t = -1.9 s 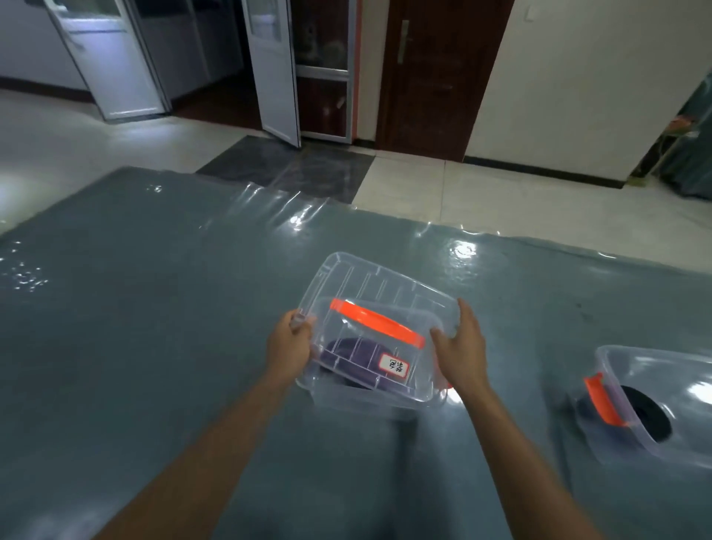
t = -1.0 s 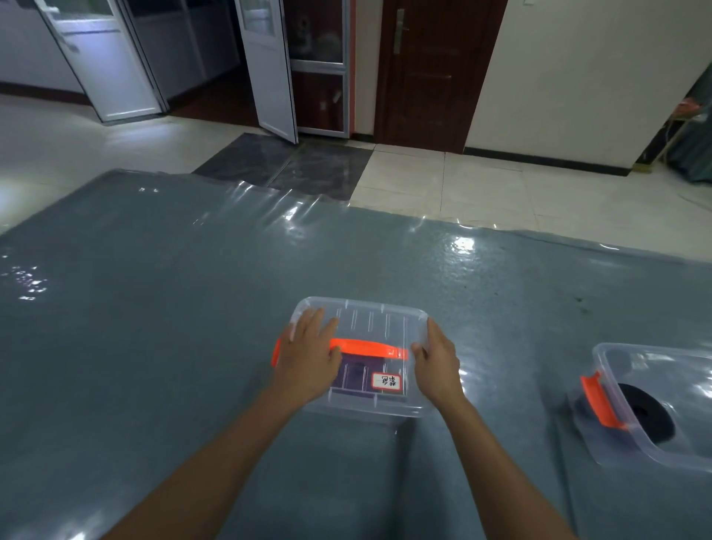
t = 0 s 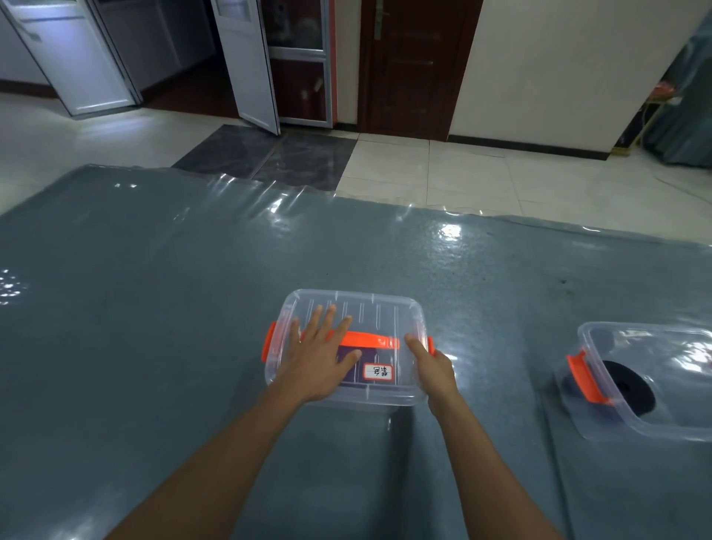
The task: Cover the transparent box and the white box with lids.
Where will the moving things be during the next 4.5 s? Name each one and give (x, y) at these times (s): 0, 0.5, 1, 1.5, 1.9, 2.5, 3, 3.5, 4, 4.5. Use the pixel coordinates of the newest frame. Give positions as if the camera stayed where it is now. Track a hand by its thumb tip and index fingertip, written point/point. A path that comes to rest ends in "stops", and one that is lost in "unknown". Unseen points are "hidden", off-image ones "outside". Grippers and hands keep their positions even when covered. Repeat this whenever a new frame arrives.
left hand: (356, 349)/(346, 312) (357, 348)/(347, 314) (292, 333)/(291, 346) (284, 336)/(284, 312) (317, 364)/(318, 332) (489, 400)/(489, 382) outside (684, 441)/(687, 426) (710, 433)/(703, 411) (671, 345)/(640, 322)
right hand: (409, 337)/(414, 347) (417, 338)/(421, 339) (355, 356)/(363, 332) (361, 355)/(363, 334) (359, 360)/(370, 336) (547, 418)/(553, 385) outside outside outside outside

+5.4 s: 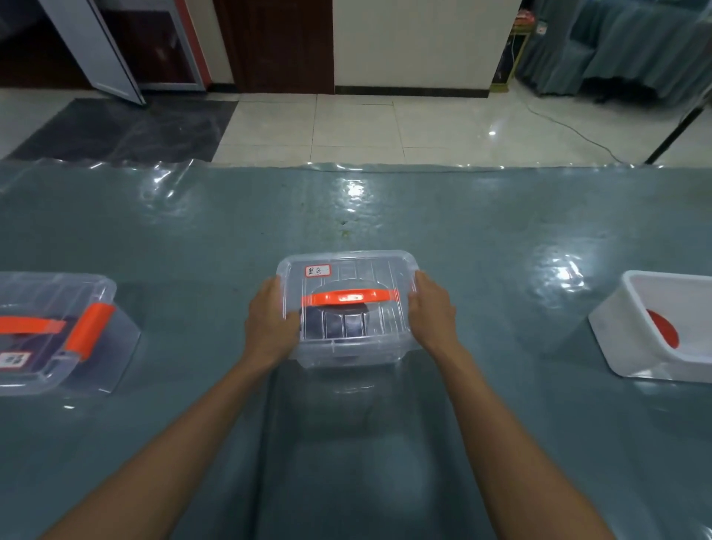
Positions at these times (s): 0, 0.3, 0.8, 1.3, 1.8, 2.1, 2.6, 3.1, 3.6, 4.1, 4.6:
left hand: (291, 311)/(292, 287) (299, 306)/(286, 279) (288, 301)/(266, 291) (288, 300)/(277, 296) (286, 308)/(283, 278) (324, 341)/(327, 314) (632, 511)/(633, 468) outside outside outside outside
right hand: (416, 292)/(415, 277) (411, 293)/(418, 304) (419, 290)/(423, 275) (421, 293)/(420, 274) (423, 311)/(426, 285) (418, 359)/(424, 338) outside/(679, 503) outside outside outside outside

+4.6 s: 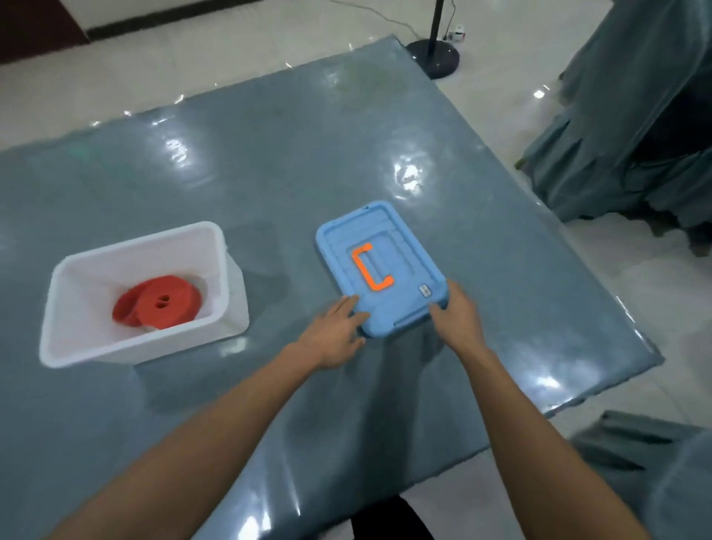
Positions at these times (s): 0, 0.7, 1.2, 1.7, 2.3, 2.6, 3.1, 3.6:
blue lid with orange handle: (382, 267) (370, 278) (219, 261) (170, 280) (174, 284) (174, 269) (165, 271) (164, 269)
white plastic box: (145, 296) (145, 296) (145, 296) (178, 335) (177, 340) (181, 324) (161, 332) (161, 332)
left hand: (362, 337)/(364, 309) (317, 267)/(314, 233) (91, 292)/(85, 259) (58, 334)/(53, 303) (60, 337)/(55, 305) (67, 325)/(53, 298) (109, 317)/(110, 293) (109, 313)/(107, 286)
right hand: (432, 301)/(437, 293) (436, 277)/(433, 267) (287, 229)/(305, 212) (210, 294)/(212, 284) (208, 297)/(223, 263) (216, 264)/(232, 234) (156, 306)/(167, 265) (153, 305)/(165, 266)

